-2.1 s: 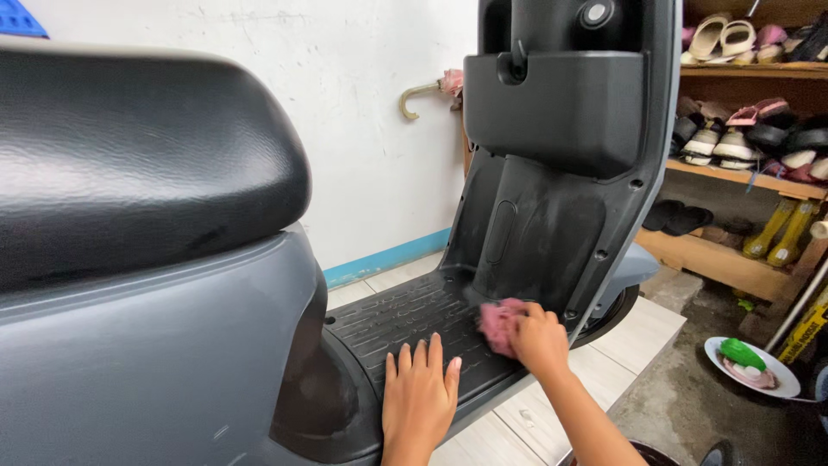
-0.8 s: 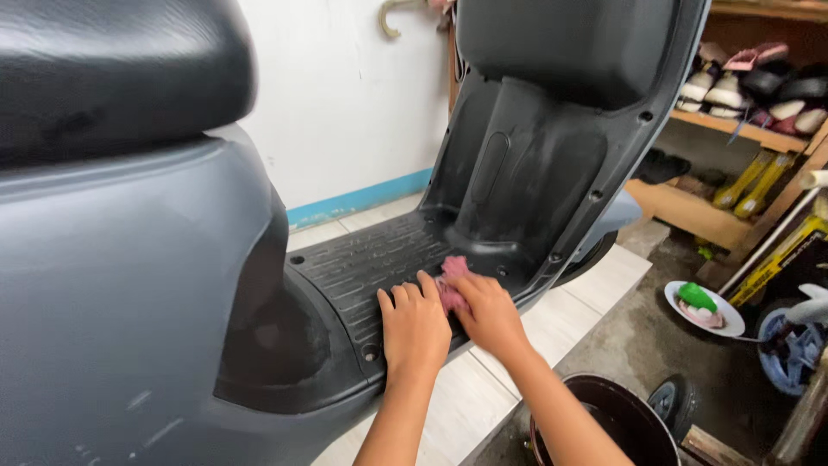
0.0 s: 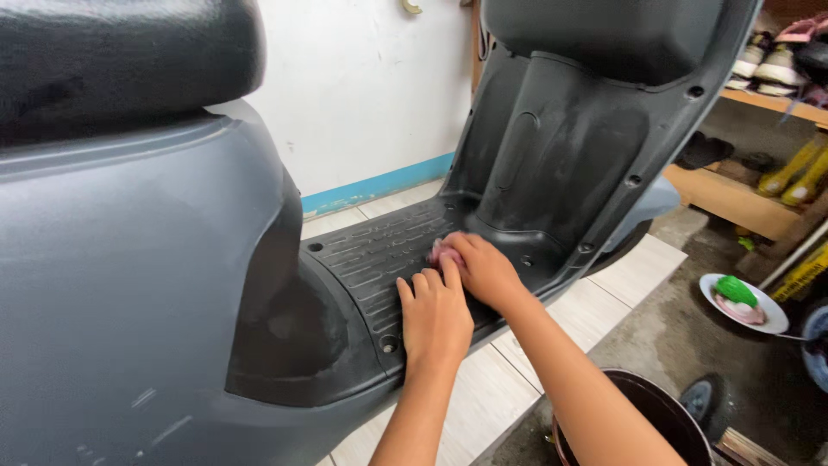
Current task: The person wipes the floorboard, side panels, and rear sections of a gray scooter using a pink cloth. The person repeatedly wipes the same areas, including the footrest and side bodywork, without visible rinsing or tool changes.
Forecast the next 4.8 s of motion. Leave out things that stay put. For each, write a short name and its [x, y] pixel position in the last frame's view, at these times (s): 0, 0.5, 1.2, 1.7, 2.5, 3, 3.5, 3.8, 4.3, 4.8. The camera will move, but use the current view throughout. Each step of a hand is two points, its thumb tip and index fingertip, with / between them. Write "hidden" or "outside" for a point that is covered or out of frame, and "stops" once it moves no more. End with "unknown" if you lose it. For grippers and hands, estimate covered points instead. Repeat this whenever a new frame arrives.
pink cloth: [446, 252] [462, 263] [477, 270] [498, 266] [498, 289] [500, 277] [556, 244] [617, 144] [587, 258] [607, 175]
left hand: [452, 292]/[440, 255] [456, 291]/[445, 261] [456, 295]/[442, 260] [456, 294]/[445, 259] [454, 291]/[443, 261] [453, 289]/[444, 266] [462, 287]/[449, 282] [495, 270]/[469, 268] [513, 264]/[491, 265] [497, 269]/[486, 244]
right hand: [448, 259]/[446, 247] [458, 275]/[455, 260] [482, 283]/[471, 259] [505, 276]/[505, 254] [498, 312]/[494, 285] [502, 290]/[506, 263] [560, 258]/[542, 239] [593, 164]/[599, 146] [533, 264]/[539, 252] [569, 204]/[575, 192]

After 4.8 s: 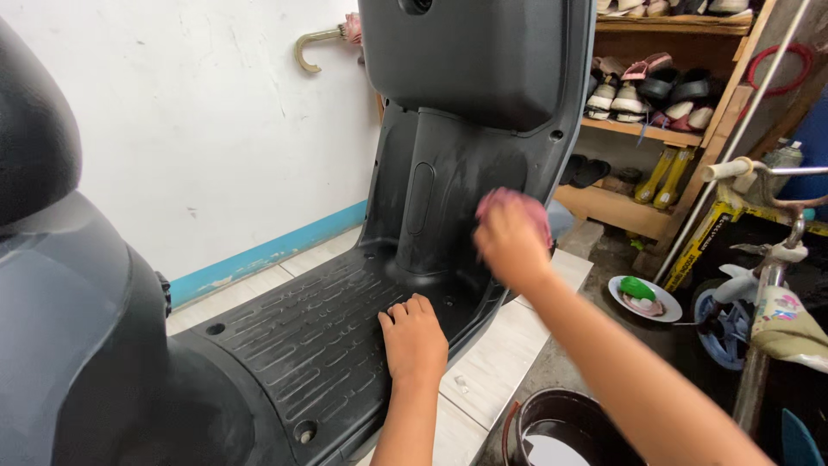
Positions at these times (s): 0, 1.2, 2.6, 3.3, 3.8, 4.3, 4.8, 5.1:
pink cloth: [512, 217] [497, 271] [435, 226] [449, 182] [480, 160] [549, 159] [524, 216] [533, 167]
right hand: [484, 248]/[488, 235] [452, 272]/[457, 257] [434, 256]/[421, 215] [436, 199]/[466, 158] [472, 186]/[476, 144] [535, 183]/[548, 134] [516, 248]/[508, 210] [520, 190]/[531, 145]

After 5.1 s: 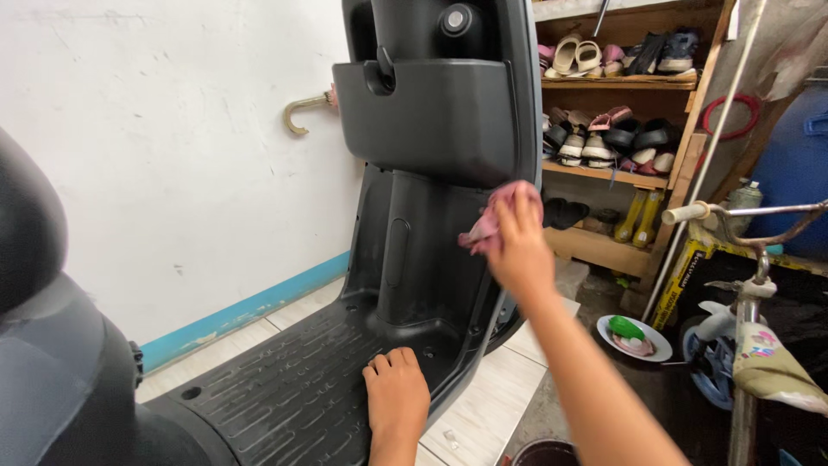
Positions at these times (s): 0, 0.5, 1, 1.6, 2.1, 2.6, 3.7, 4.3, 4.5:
pink cloth: [502, 217] [473, 336] [501, 261] [482, 345] [482, 343] [447, 391] [459, 384] outside [394, 436]
left hand: [407, 373]/[396, 358] [413, 371]/[402, 360] [422, 363]/[405, 353] [442, 362]/[423, 355] [437, 359]/[421, 358] [437, 360]/[423, 363] [350, 411]/[358, 410] [245, 409]/[321, 378] [251, 418]/[319, 382]
right hand: [492, 239]/[499, 198] [465, 364]/[470, 324] [496, 265]/[526, 243] [482, 341]/[477, 336] [477, 348]/[487, 333] [451, 397]/[444, 390] [445, 376]/[463, 354] outside outside/[382, 412]

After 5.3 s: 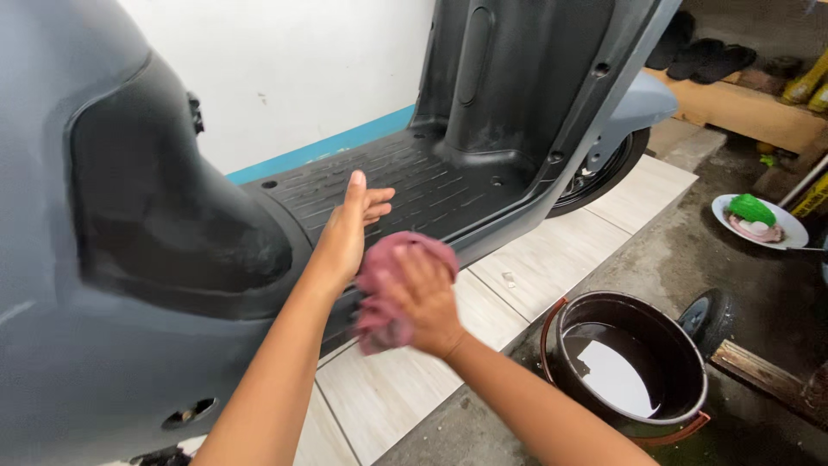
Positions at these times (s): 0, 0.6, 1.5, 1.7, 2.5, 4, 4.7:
pink cloth: [399, 287] [460, 260] [499, 247] [505, 241] [480, 258] [452, 233] [454, 235]
left hand: [353, 176]/[392, 192] [428, 169]/[447, 176] [467, 170]/[479, 181] [467, 172]/[480, 182] [464, 177]/[478, 182] [435, 158]/[427, 145] [477, 249]/[454, 207]
right hand: [380, 307]/[382, 270] [440, 266]/[426, 269] [514, 233]/[492, 221] [526, 229]/[511, 215] [499, 247]/[474, 234] [435, 242]/[452, 205] [472, 214]/[468, 190]

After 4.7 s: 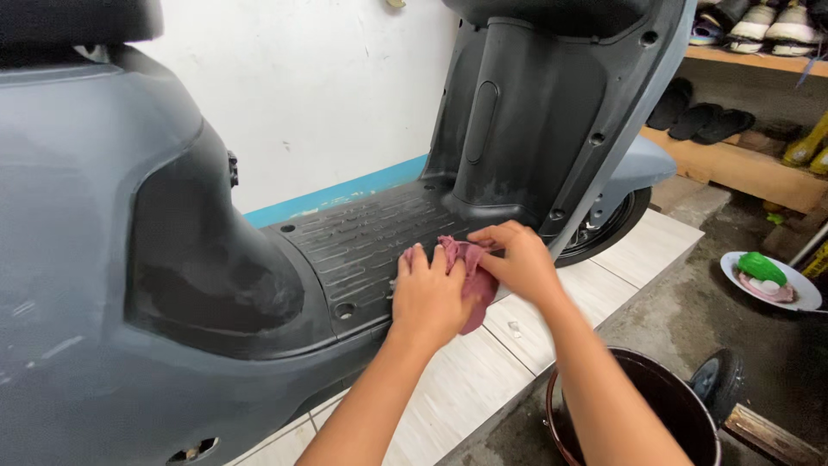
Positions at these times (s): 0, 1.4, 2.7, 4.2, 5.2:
pink cloth: [459, 278] [426, 299] [372, 326] [258, 397] [289, 420]
left hand: [481, 293]/[460, 252] [414, 306]/[403, 277] [371, 347]/[354, 305] [242, 418]/[257, 353] [268, 455]/[299, 395]
right hand: [477, 259]/[474, 236] [537, 264]/[523, 244] [521, 269]/[513, 245] [387, 257]/[385, 245] [333, 296]/[335, 277]

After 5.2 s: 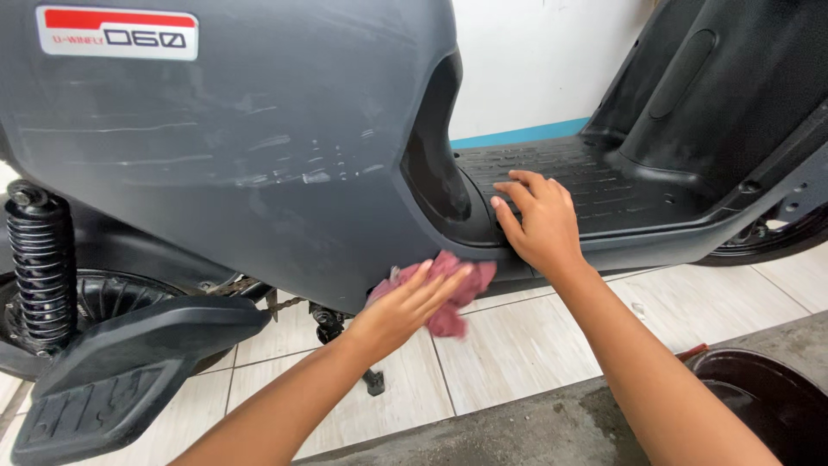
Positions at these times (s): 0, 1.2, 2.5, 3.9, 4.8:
pink cloth: [437, 291] [445, 306] [435, 292] [234, 132] [275, 187]
left hand: [417, 312]/[449, 274] [423, 313]/[465, 291] [408, 307]/[435, 267] [241, 157]/[183, 98] [278, 214]/[240, 160]
right hand: [496, 202]/[499, 187] [560, 180]/[564, 169] [502, 189]/[503, 177] [480, 166]/[484, 131] [363, 226]/[333, 177]

